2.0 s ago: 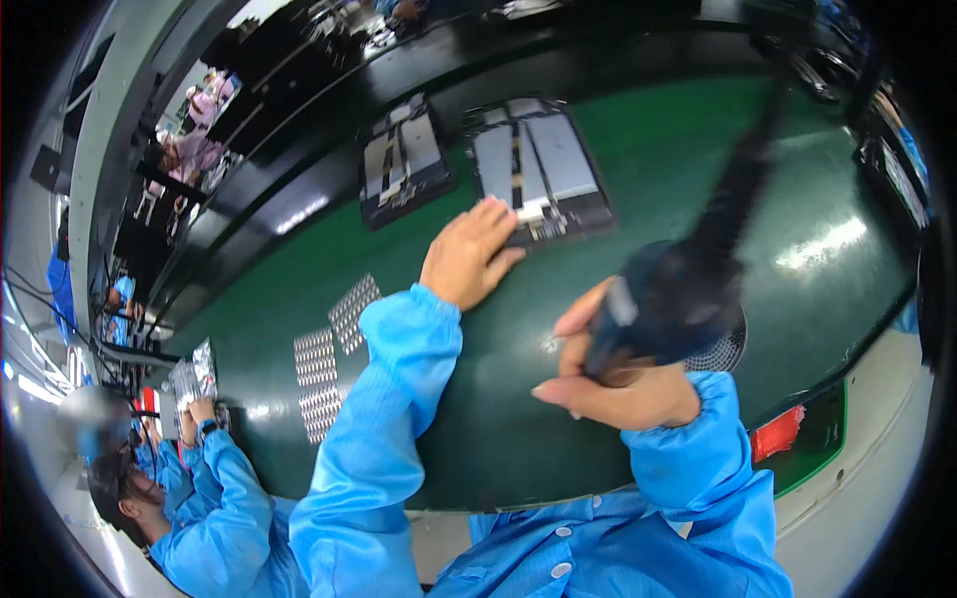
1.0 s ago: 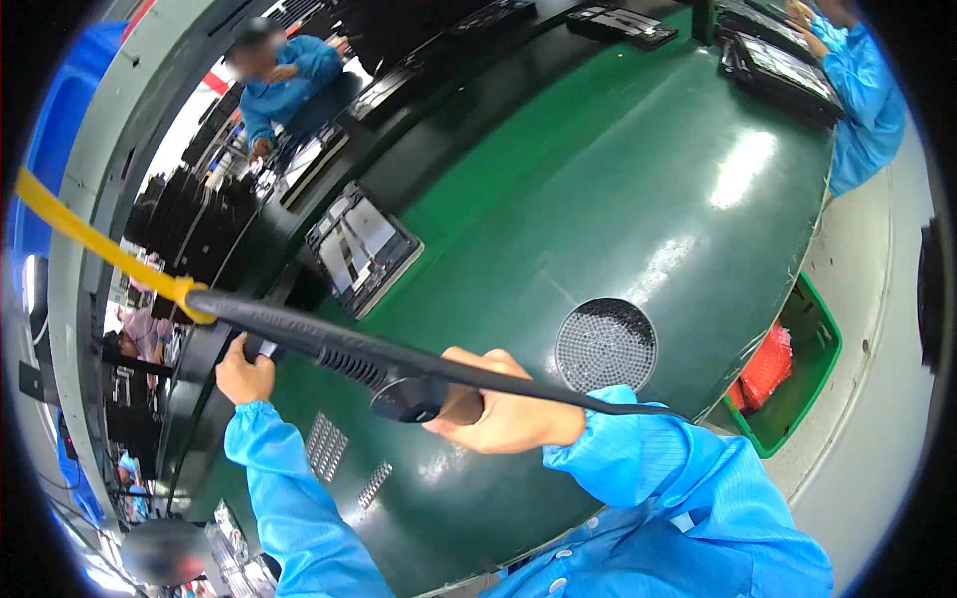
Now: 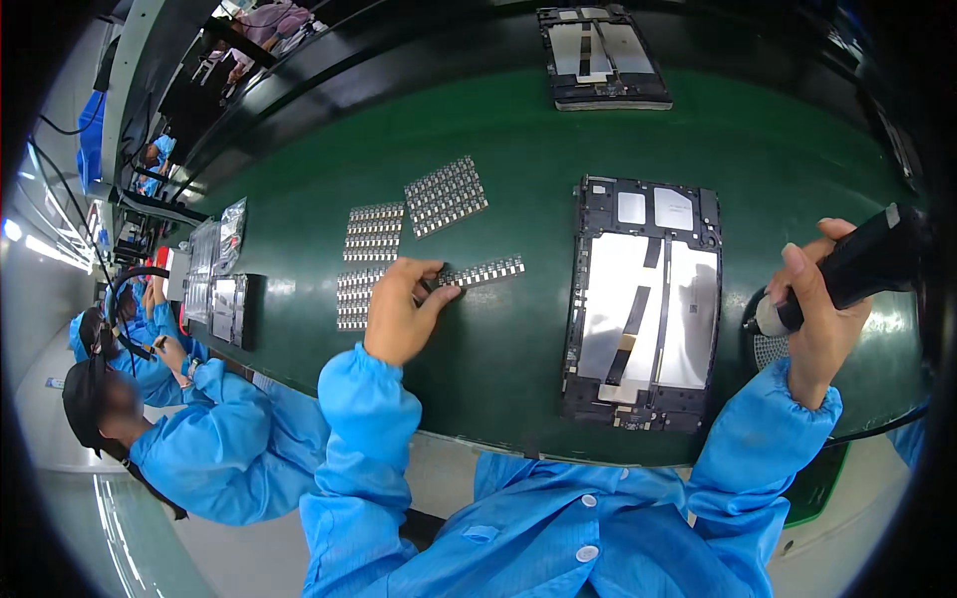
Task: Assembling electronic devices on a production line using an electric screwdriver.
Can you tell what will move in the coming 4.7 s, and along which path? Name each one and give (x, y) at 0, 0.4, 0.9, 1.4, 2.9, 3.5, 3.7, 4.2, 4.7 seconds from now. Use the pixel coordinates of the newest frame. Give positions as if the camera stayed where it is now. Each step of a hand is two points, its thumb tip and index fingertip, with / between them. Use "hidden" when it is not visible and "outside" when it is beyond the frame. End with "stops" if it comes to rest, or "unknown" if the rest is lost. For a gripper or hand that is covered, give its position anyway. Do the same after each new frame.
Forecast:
black electric screwdriver: (849, 269) (851, 261) (890, 288) (891, 334) (877, 339) (717, 179) (696, 167) (683, 166) (682, 178)
narrow strip of metal brackets: (478, 274) (489, 273) (498, 320) (470, 302) stops
left hand: (448, 287)/(439, 273) (447, 298)/(439, 291) (506, 315)/(490, 306) (643, 328)/(632, 327) (557, 297)/(555, 287) (605, 266)/(601, 262) (609, 266)/(603, 262) (608, 268)/(603, 270) (607, 268)/(603, 272)
right hand: (791, 251)/(816, 222) (789, 255)/(817, 189) (824, 279)/(849, 215) (840, 309)/(868, 291) (843, 315)/(876, 280) (601, 208)/(634, 160) (584, 202)/(619, 160) (579, 206)/(610, 161) (579, 209)/(616, 164)

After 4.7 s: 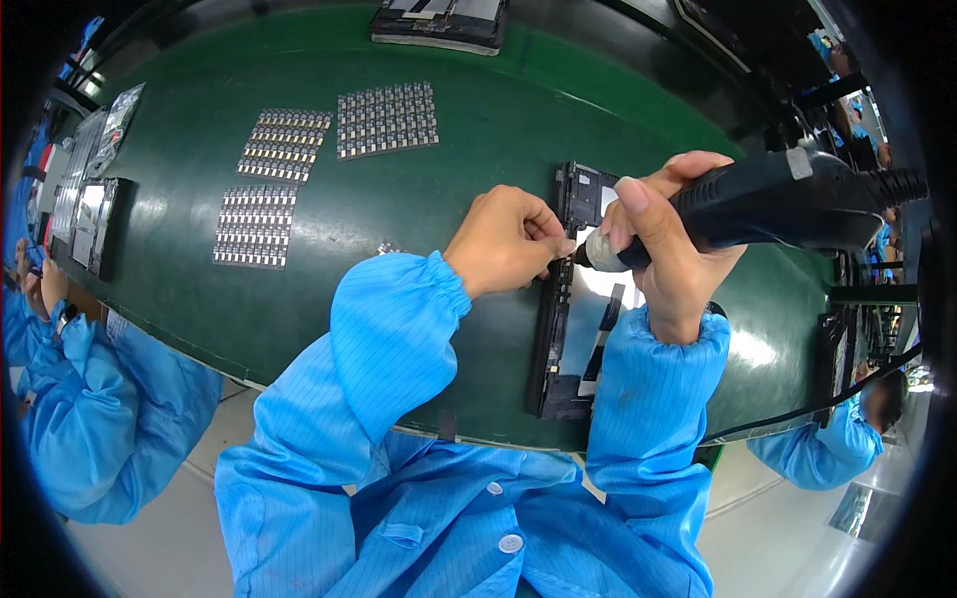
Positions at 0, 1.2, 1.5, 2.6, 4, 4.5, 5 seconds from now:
black electric screwdriver: (740, 205) (752, 213) (737, 206) (744, 221) (742, 192) (732, 177) (715, 165)
left hand: (563, 249)/(555, 251) (559, 248)/(546, 247) (567, 248)/(550, 251) (554, 281)/(556, 250) stops
right hand: (622, 188)/(670, 160) (638, 195)/(689, 161) (620, 194)/(668, 158) (629, 201)/(680, 167) (636, 166)/(677, 141) (623, 161)/(660, 139) (595, 164)/(642, 133)

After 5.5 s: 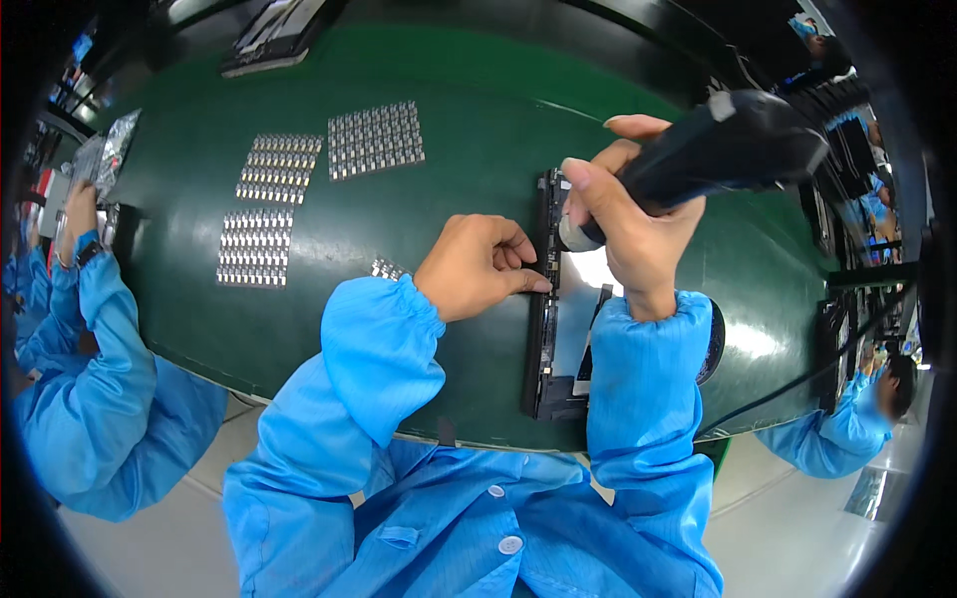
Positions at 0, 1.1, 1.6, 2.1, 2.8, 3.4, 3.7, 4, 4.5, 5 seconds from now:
black electric screwdriver: (691, 161) (663, 268) (628, 275) (665, 251) (775, 269) (812, 339) (808, 343) (804, 350) (796, 350) (792, 344)
open tablet chassis: (577, 296) (501, 29) (440, 16) stops
open tablet chassis: hidden (794, 157) (768, 150) (734, 152) (594, 270) stops
narrow strip of metal brackets: (387, 268) (387, 268) (387, 268) (387, 268) (414, 291) (381, 269) (385, 289) (423, 293) (485, 307) (485, 307)
left hand: (539, 286)/(522, 264) (480, 77)/(477, 58) (674, 143)/(692, 104) (607, 127)/(651, 111) (390, 302)/(394, 278) (338, 291)/(336, 273) (345, 289)/(342, 282) (389, 309)/(388, 300) (573, 357)/(578, 347) (553, 277)/(553, 275)
right hand: (569, 165)/(605, 125) (628, 301)/(645, 269) (619, 313)/(640, 255) (655, 289)/(665, 268) (723, 244)/(748, 220) (759, 318)/(787, 303) (759, 314)/(784, 306) (755, 324)/(780, 314) (749, 326)/(774, 314) (740, 321)/(770, 311)

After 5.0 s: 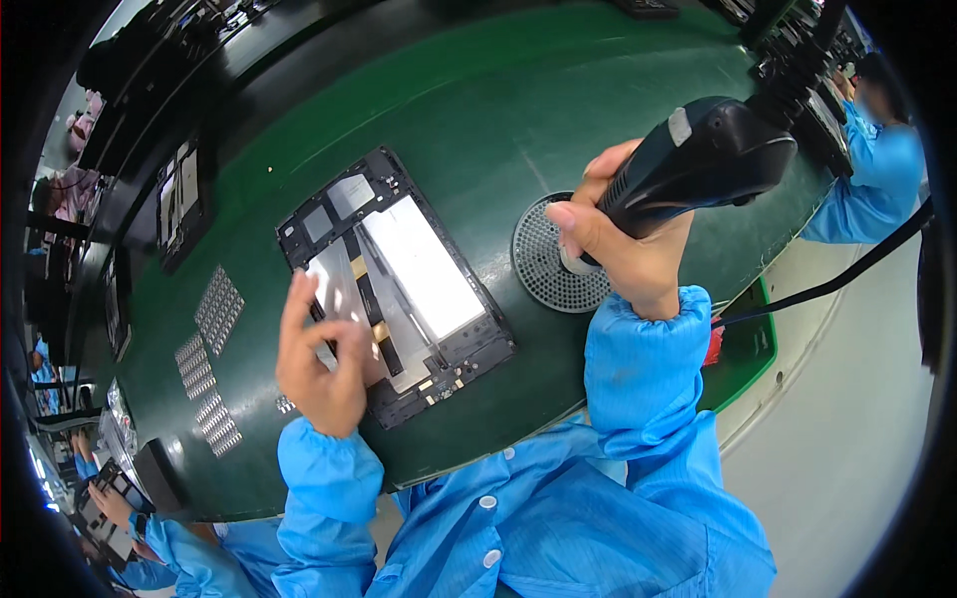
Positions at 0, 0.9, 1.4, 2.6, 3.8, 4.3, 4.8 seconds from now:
black electric screwdriver: (676, 172) (678, 185) (345, 154) (245, 182) (322, 147) (709, 159) (677, 133)
left hand: (355, 324)/(346, 327) (298, 328)/(294, 318) (335, 280)/(335, 275) (341, 275)/(342, 278) (342, 277)/(341, 283) (331, 285)/(328, 292) (324, 293)/(327, 301)
right hand: (556, 214)/(596, 161) (576, 212)/(610, 162) (267, 261)/(274, 198) (225, 261)/(229, 219) (276, 251)/(277, 147) (601, 171)/(644, 134) (568, 149)/(600, 121)

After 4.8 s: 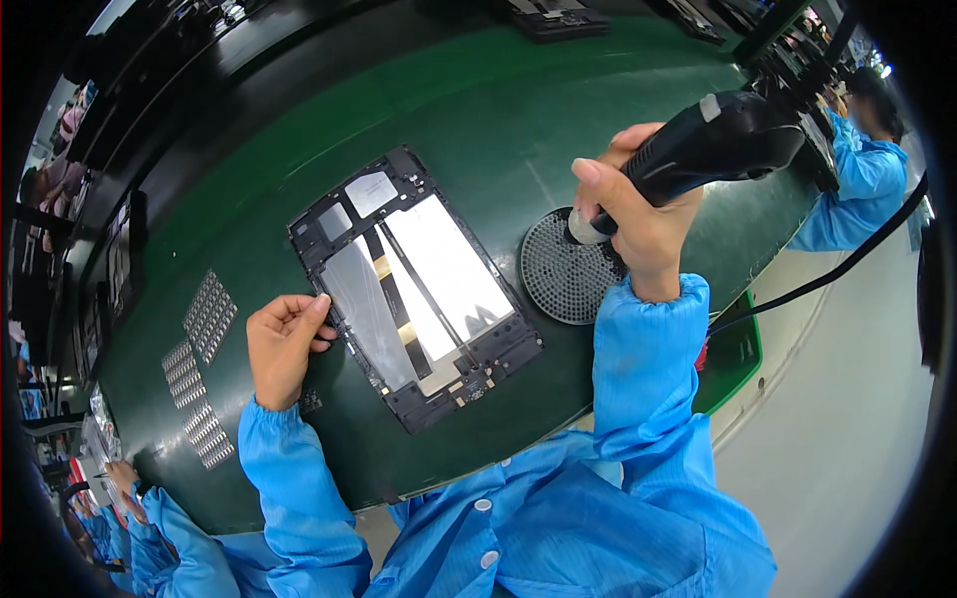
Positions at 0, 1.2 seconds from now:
black electric screwdriver: (685, 157) (360, 172)
left hand: (323, 300)/(325, 307) (367, 319)/(354, 300)
right hand: (582, 167)/(613, 141) (295, 230)/(313, 164)

